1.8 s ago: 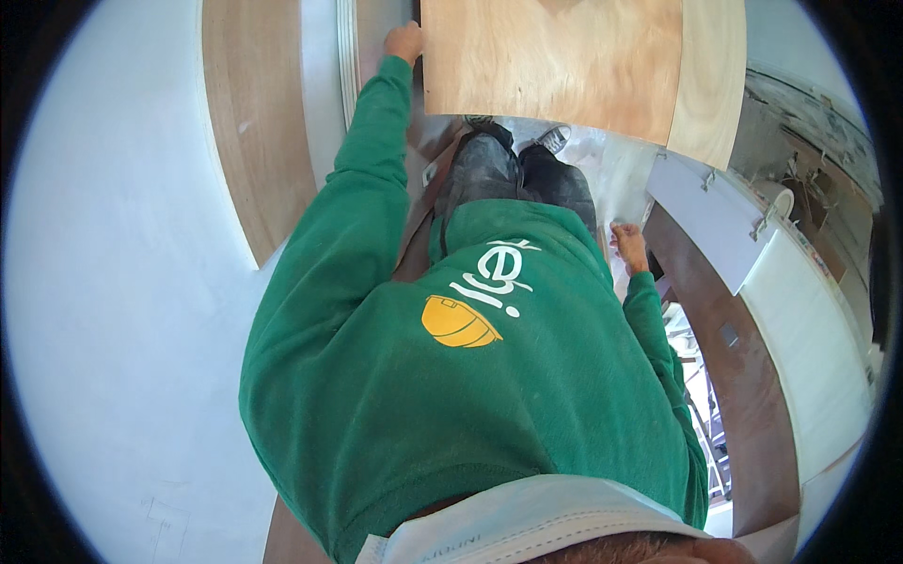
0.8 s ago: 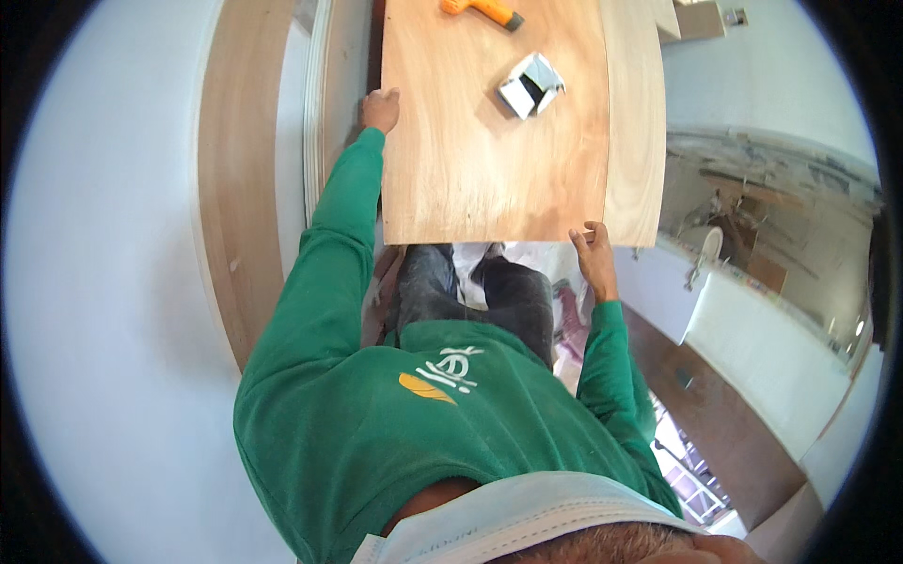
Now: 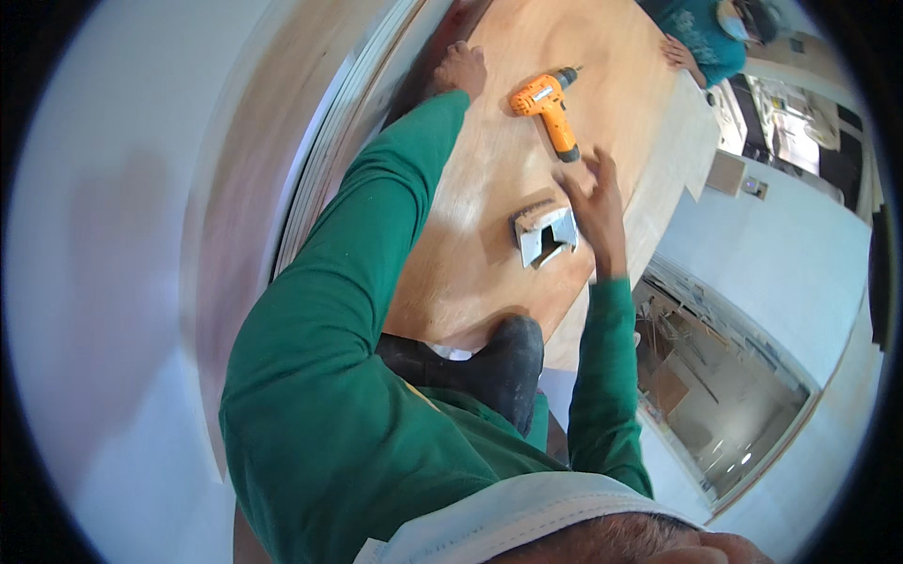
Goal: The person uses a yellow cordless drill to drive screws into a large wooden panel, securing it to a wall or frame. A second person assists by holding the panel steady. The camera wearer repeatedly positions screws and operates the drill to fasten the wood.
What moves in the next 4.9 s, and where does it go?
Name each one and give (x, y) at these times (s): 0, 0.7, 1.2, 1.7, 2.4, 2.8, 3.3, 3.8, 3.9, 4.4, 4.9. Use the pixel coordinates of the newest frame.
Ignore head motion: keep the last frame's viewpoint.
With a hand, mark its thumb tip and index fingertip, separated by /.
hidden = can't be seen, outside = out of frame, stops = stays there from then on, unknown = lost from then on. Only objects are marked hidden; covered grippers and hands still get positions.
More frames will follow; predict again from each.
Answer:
yellow cordless drill: (545, 104) (599, 55) (585, 7) (583, 6) (582, 2) (581, 0) (585, 24) (578, 8) (578, 7) (594, 24) (602, 20)
right hand: (560, 180)/(599, 155) (578, 69)/(575, 61) (557, 14)/(558, 13) (556, 15)/(557, 15) (556, 2)/outside (557, 2)/outside (555, 5)/(550, 1) (554, 6)/(549, 0) (555, 8)/(550, 1) (557, 3)/outside outside

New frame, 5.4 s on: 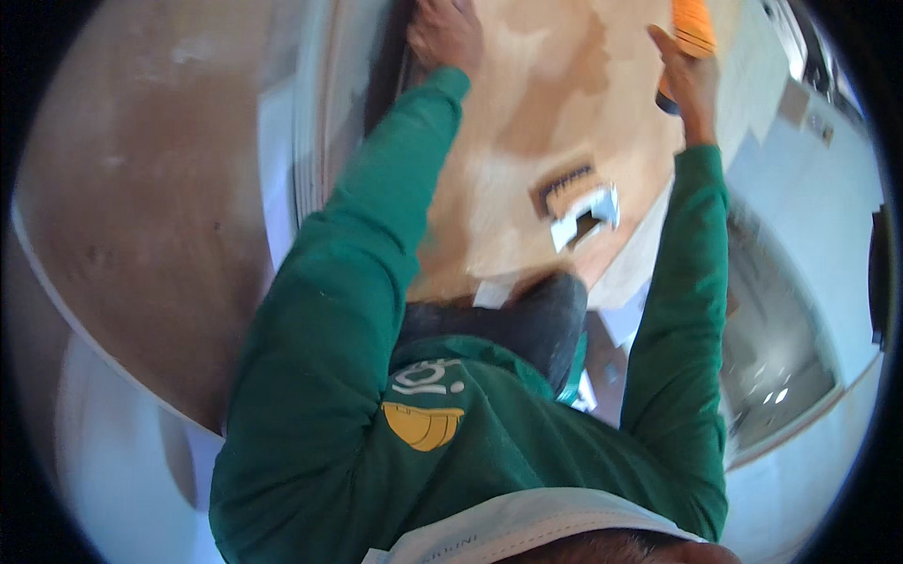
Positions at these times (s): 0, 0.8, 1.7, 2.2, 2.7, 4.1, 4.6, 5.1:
yellow cordless drill: (690, 31) (632, 82) (633, 78) (643, 8) outside outside outside outside
small dark screw: hidden hidden (541, 125) (495, 28) (495, 47) (482, 46) (483, 47) outside
left hand: outside (586, 198)/(579, 188) (557, 126)/(547, 127) (499, 35)/(494, 24) (493, 43)/(500, 29) (486, 54)/(501, 40) (491, 52)/(503, 34) outside
right hand: (650, 30)/(673, 27) (625, 100)/(647, 90) (620, 99)/(648, 90) (641, 30)/(661, 24) outside outside outside outside

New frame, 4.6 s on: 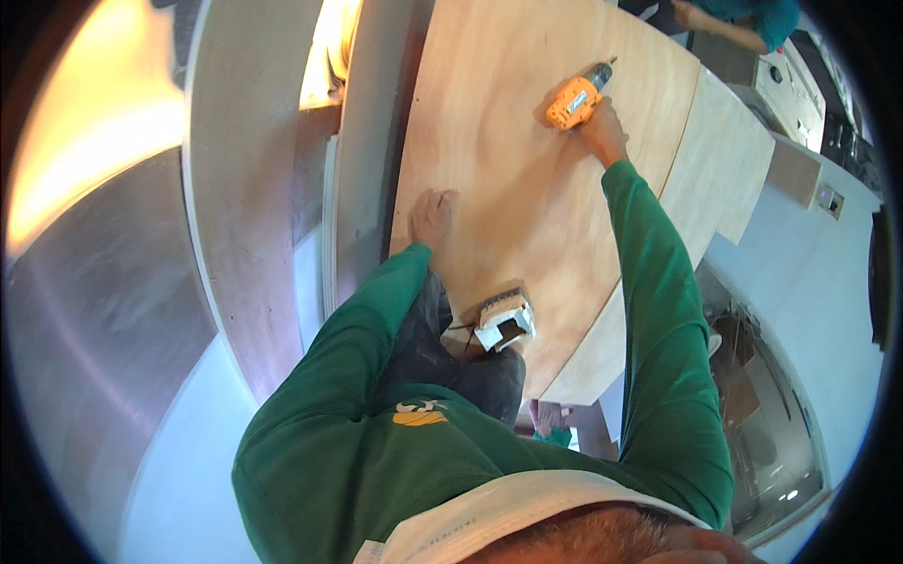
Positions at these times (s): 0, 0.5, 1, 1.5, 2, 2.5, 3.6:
yellow cordless drill: (576, 103) (555, 130) (527, 118) (536, 108) (525, 100) outside outside
small dark screw: (440, 200) (459, 80) (478, 61) (489, 55) (483, 48) hidden hidden
left hand: (448, 202)/(454, 190) (452, 69)/(457, 71) (467, 49)/(470, 51) (474, 50)/(477, 52) (479, 47)/(482, 49) outside outside
right hand: (575, 122)/(599, 105) (540, 147)/(552, 130) (497, 130)/(501, 122) (501, 119)/(504, 110) (503, 114)/(510, 102) (501, 8)/(510, 3) outside

